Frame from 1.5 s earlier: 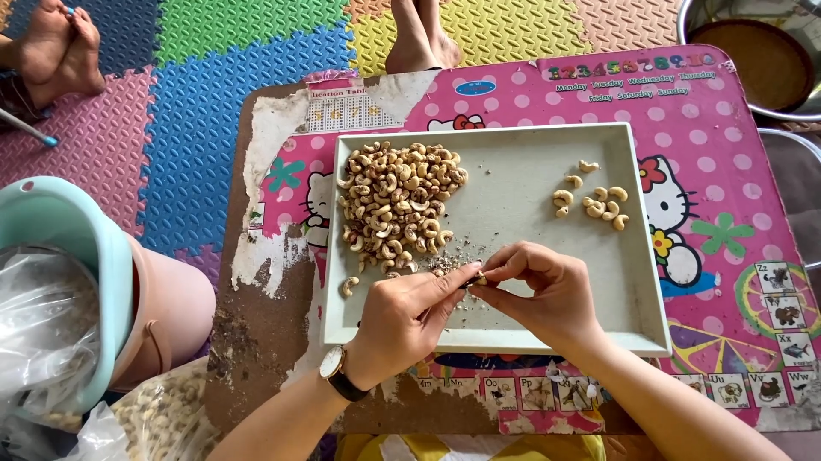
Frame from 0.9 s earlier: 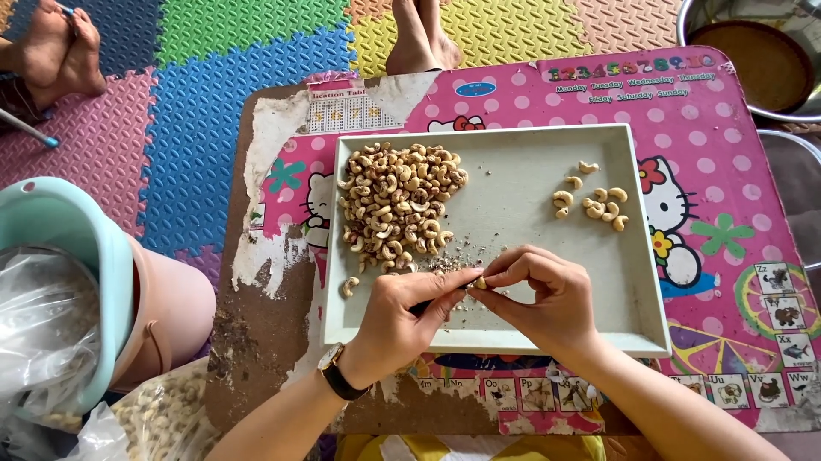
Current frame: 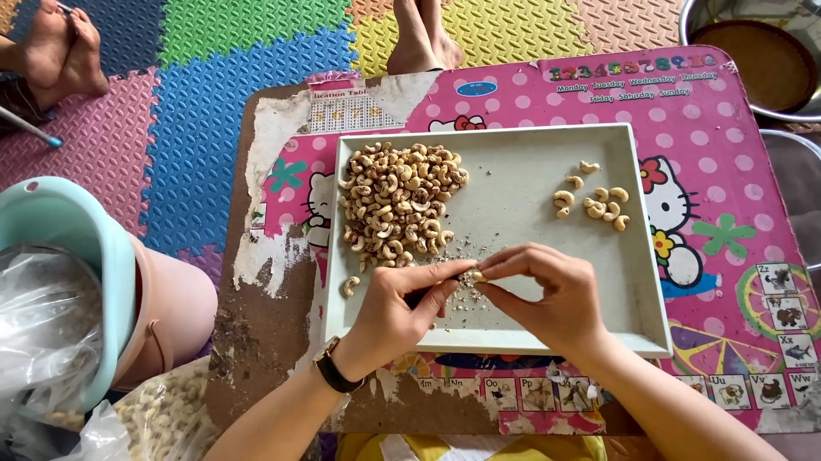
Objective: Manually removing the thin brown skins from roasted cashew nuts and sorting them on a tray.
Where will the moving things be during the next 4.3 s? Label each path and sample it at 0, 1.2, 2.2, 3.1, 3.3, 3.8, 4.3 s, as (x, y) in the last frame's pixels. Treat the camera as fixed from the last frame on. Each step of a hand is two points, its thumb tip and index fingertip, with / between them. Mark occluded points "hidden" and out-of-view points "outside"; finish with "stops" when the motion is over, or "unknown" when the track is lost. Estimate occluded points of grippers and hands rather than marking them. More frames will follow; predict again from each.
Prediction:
small black-handled knife: (423, 292) (383, 264) (411, 269) (443, 290) (443, 291) (446, 291) (420, 301)
cashew nut: (473, 275) hidden (577, 221) stops
cashew nut: hidden hidden (425, 272) (475, 270) (475, 270) (476, 281) (481, 275)
left hand: (456, 283)/(477, 261) (411, 249)/(415, 235) (416, 280)/(414, 270) (452, 297)/(470, 254) (449, 297)/(472, 255) (451, 300)/(462, 263) (454, 302)/(471, 267)
right hand: (485, 285)/(484, 277) (536, 240)/(529, 220) (508, 272)/(496, 262) (496, 276)/(480, 257) (495, 277)/(481, 266) (488, 297)/(476, 262) (497, 283)/(485, 262)

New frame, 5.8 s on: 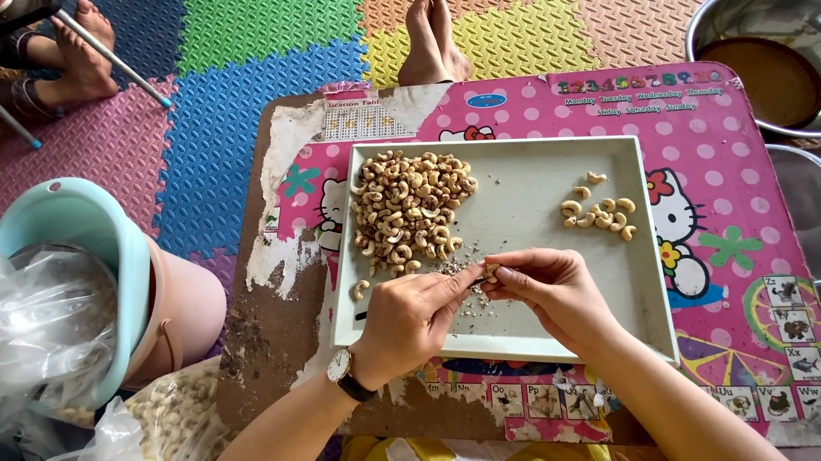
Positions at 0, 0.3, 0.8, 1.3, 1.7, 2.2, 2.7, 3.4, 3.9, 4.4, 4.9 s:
small black-handled knife: (430, 292) (430, 291) (430, 288) (433, 284) (439, 283) (431, 293) (432, 290) (430, 290) (432, 294) (440, 289) (444, 283)
left hand: (460, 293)/(482, 263) (457, 292)/(481, 262) (462, 283)/(484, 262) (459, 285)/(488, 264) (455, 285)/(489, 267) (461, 279)/(483, 260) (463, 285)/(482, 265) (457, 286)/(477, 267) (465, 282)/(480, 267) (463, 289)/(468, 280) (461, 283)/(465, 276)
right hand: (505, 278)/(493, 259) (504, 278)/(492, 259) (502, 270)/(492, 257) (501, 270)/(490, 258) (503, 271)/(490, 260) (502, 276)/(494, 256) (491, 288)/(487, 257) (491, 289)/(482, 262) (489, 289)/(482, 260) (491, 285)/(481, 264) (490, 289)/(478, 266)

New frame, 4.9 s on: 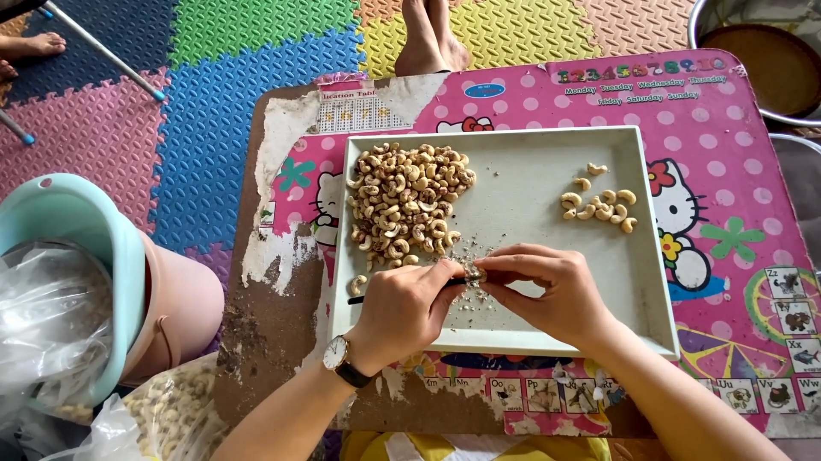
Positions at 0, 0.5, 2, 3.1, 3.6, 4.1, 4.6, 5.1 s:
small black-handled knife: (443, 283) (443, 287) (443, 285) (430, 282) (442, 285) (435, 292) stops
left hand: (460, 282)/(464, 276) (462, 284)/(465, 282) (462, 281)/(463, 280) (456, 282)/(463, 281) (461, 280)/(468, 279) (464, 283)/(484, 253) (460, 282)/(488, 258) (468, 291)/(488, 260)
right hand: (489, 289)/(476, 265) (488, 289)/(477, 264) (494, 291)/(483, 261) (493, 293)/(484, 267) (491, 294)/(484, 269) (483, 281)/(488, 263) (500, 278)/(488, 257) (501, 272)/(494, 259)

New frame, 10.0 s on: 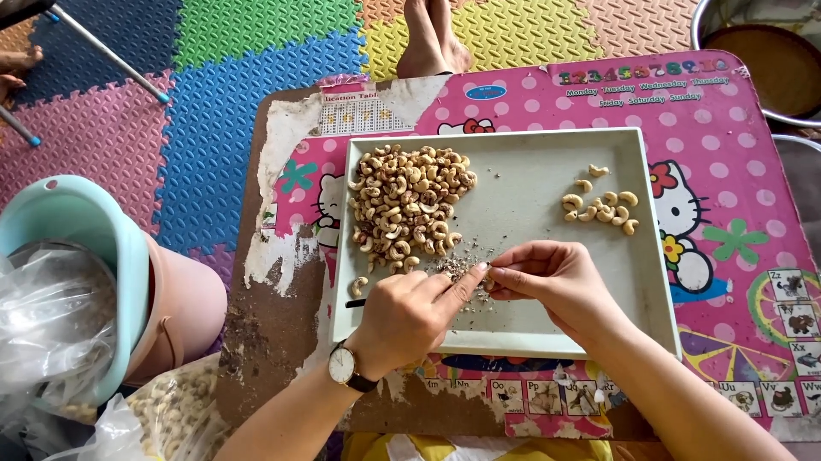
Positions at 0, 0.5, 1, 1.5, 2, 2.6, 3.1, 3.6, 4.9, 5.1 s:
left hand: (465, 294)/(484, 266) (464, 292)/(483, 266) (464, 293)/(484, 269) (462, 291)/(487, 266) (461, 287)/(486, 261) (463, 286)/(486, 260) (455, 285)/(483, 259) (461, 285)/(486, 260) (472, 293)/(498, 264) (475, 296)/(500, 268)

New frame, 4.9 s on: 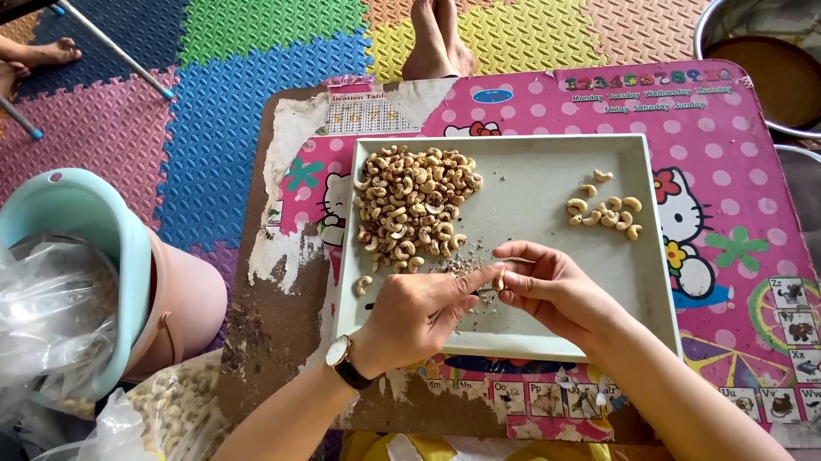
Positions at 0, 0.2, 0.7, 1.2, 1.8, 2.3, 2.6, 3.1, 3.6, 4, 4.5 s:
small black-handled knife: (449, 296) (449, 296) (441, 291) (440, 291) (441, 291) (440, 288) (480, 285) (466, 287) (475, 288) (454, 288) (448, 296)
cashew nut: (499, 280) (500, 283) (500, 281) (500, 280) (498, 281) (499, 281) (535, 280) (537, 262) (530, 267) (505, 266) (493, 273)
left hand: (476, 292)/(502, 263) (478, 296)/(504, 268) (470, 294)/(502, 270) (469, 291)/(500, 268) (470, 288)/(500, 267) (466, 286)/(502, 271) (493, 279)/(521, 267) (488, 285)/(511, 264) (492, 296)/(509, 273) (474, 293)/(494, 260) (477, 293)/(498, 262)
right hand: (508, 277)/(498, 252) (507, 277)/(498, 253) (506, 275)/(503, 257) (506, 272)/(505, 254) (507, 274)/(502, 253) (508, 275)/(502, 253) (544, 277)/(534, 258) (552, 267)/(535, 251) (552, 271)/(534, 258) (518, 280)/(509, 271) (510, 278)/(498, 269)

